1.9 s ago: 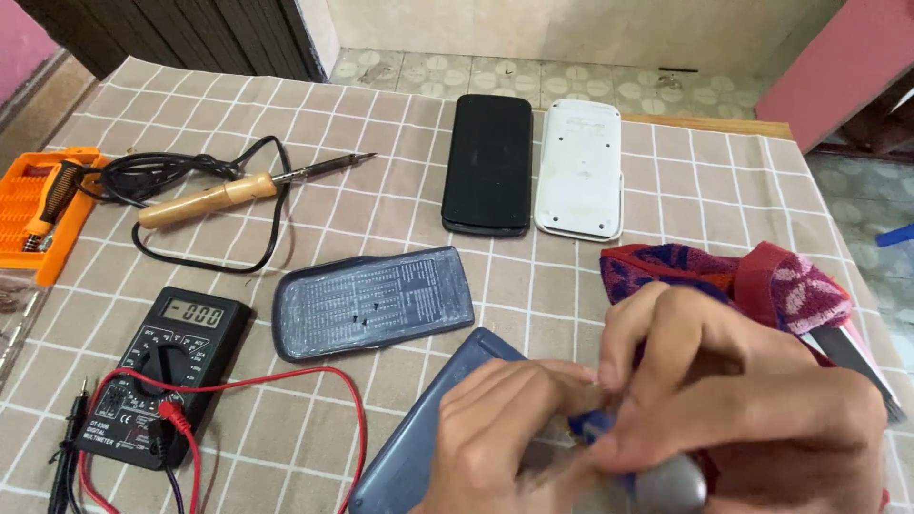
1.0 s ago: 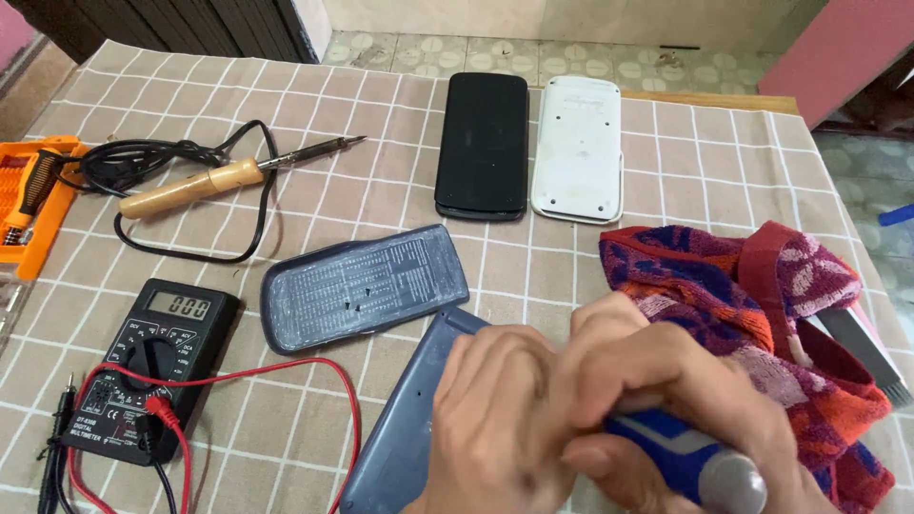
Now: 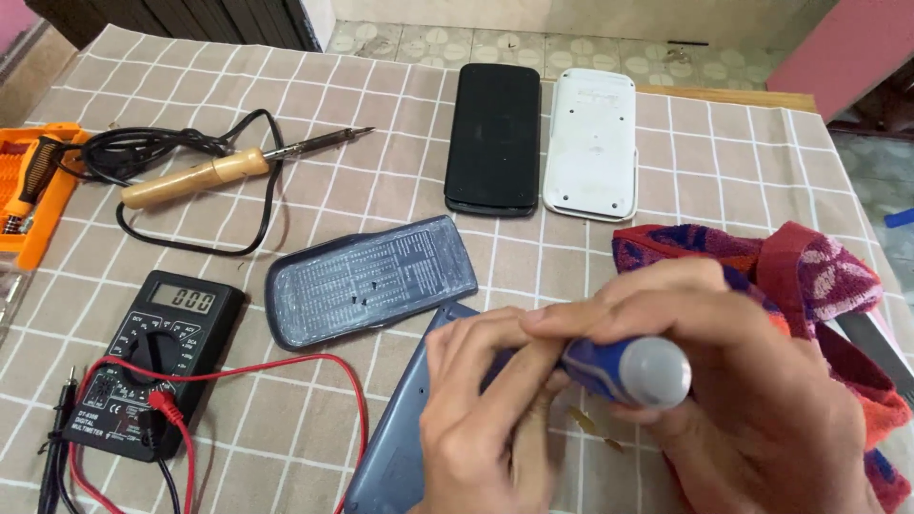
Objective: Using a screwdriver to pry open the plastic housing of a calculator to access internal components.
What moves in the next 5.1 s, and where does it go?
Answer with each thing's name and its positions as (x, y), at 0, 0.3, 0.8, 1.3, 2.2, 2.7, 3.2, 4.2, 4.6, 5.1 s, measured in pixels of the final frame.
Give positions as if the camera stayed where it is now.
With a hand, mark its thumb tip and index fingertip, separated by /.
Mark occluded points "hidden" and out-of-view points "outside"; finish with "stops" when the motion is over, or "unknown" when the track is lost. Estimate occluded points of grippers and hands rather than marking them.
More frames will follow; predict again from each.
blue and grey screwdriver: (611, 367) (617, 371) (618, 376) (613, 343) (615, 377) (603, 370) (608, 377) (593, 354) (628, 392) (595, 350)
dark blue calculator back housing: (403, 425) (404, 425) (402, 423) (403, 424) (415, 408) (405, 410) (401, 419) (404, 416) (478, 399) (401, 415)
left hand: (552, 362)/(566, 333) (567, 363)/(560, 358) (568, 365)/(577, 344) (550, 359)/(569, 327) (567, 363)/(573, 339) (560, 366)/(568, 341) (565, 368)/(570, 342) (552, 379)/(559, 318) (581, 373)/(565, 356) (562, 362)/(567, 317)
right hand: (664, 363)/(598, 338) (592, 418)/(606, 319) (607, 425)/(613, 329) (653, 362)/(625, 293) (614, 403)/(614, 310) (603, 429)/(597, 322) (612, 454)/(592, 335) (587, 355)/(593, 317) (572, 416)/(610, 325) (607, 373)/(585, 298)

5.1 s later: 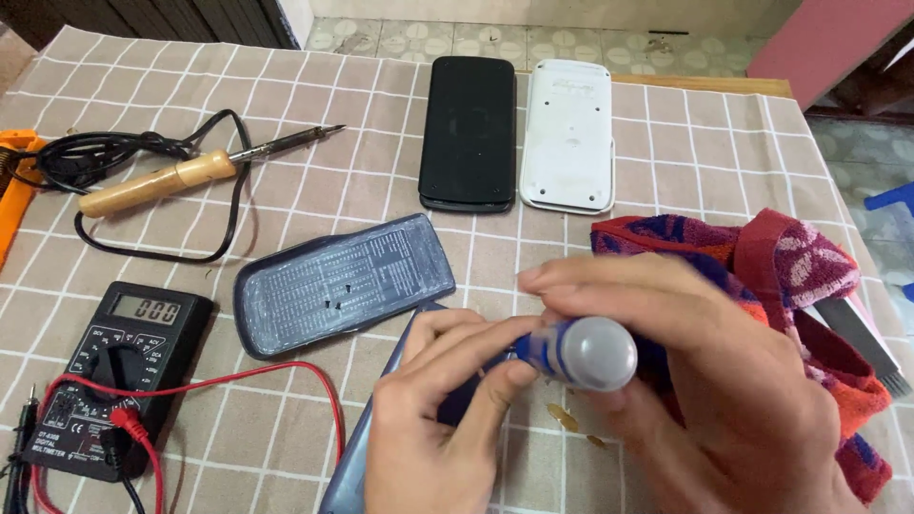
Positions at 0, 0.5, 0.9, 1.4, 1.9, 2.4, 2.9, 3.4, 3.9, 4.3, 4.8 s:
blue and grey screwdriver: (564, 353) (559, 355) (561, 346) (576, 347) (557, 345) (572, 339) (560, 321) (606, 294) (627, 293) (684, 253) (686, 252)
dark blue calculator back housing: (371, 425) (368, 428) (368, 431) (370, 433) (372, 435) (371, 431) (373, 433) (444, 408) (451, 384) (452, 382) (452, 405)
left hand: (537, 363)/(542, 316) (534, 367)/(535, 325) (524, 359)/(535, 299) (532, 359)/(538, 311) (538, 367)/(540, 321) (526, 354)/(533, 310) (525, 350)/(529, 301) (491, 348)/(509, 326) (496, 394)/(483, 352) (497, 398)/(484, 351) (522, 436)/(441, 347)
right hand: (576, 376)/(553, 298) (565, 383)/(581, 312) (578, 364)/(569, 295) (566, 370)/(578, 292) (582, 357)/(565, 299) (575, 355)/(547, 274) (576, 333)/(567, 277) (605, 319)/(624, 224) (609, 330)/(625, 251) (629, 286)/(689, 175) (676, 231)/(723, 156)

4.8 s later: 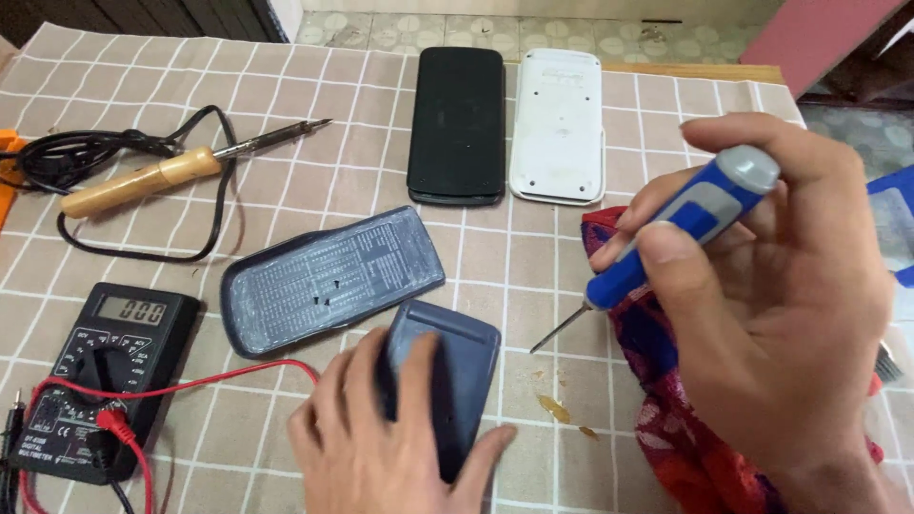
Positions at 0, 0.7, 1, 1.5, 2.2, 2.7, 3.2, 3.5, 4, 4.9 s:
blue and grey screwdriver: (664, 240) (664, 256) (653, 261) (646, 263) (579, 335) (578, 335) (572, 342) (584, 328) (579, 403) (740, 294)
dark blue calculator back housing: (440, 400) (452, 402) (447, 400) (409, 394) (404, 390) (385, 350) (359, 342) (331, 353) (415, 383) (688, 258)
left hand: (511, 429)/(427, 342) (499, 430)/(433, 350) (494, 425)/(419, 348) (463, 416)/(384, 335) (443, 420)/(402, 313) (411, 366)/(397, 283) (367, 347)/(374, 267) (321, 354)/(356, 270) (335, 353)/(473, 338) (332, 346)/(350, 347)
right hand: (654, 219)/(699, 140) (639, 235)/(672, 160) (631, 239)/(660, 168) (627, 242)/(649, 168) (506, 338)/(464, 277) (510, 328)/(468, 289) (501, 326)/(458, 309) (523, 298)/(475, 281) (506, 309)/(495, 333) (720, 130)/(681, 188)

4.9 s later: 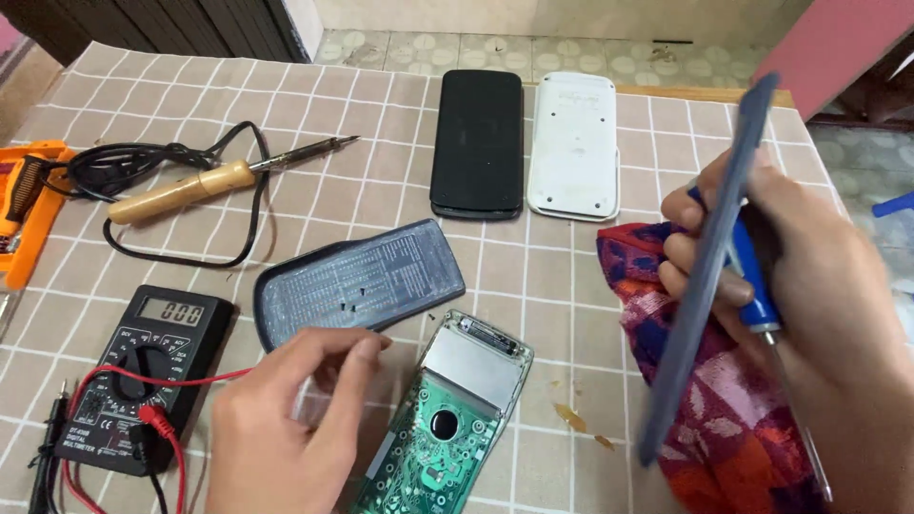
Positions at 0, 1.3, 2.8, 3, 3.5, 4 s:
blue and grey screwdriver: (757, 307) (727, 322) (821, 289) (814, 290) (787, 289) (758, 291)
dark blue calculator back housing: (707, 271) (628, 297) (780, 241) (766, 242) (719, 235) (679, 245)
left hand: (368, 345)/(384, 347) (416, 331)/(419, 325) (420, 327)/(414, 309) (428, 325)/(424, 317) (402, 327)/(401, 315) (305, 298)/(307, 295)
right hand: (738, 153)/(701, 205) (703, 167)/(690, 236) (835, 114)/(799, 170) (830, 112)/(796, 173) (797, 133)/(727, 183) (756, 143)/(717, 182)

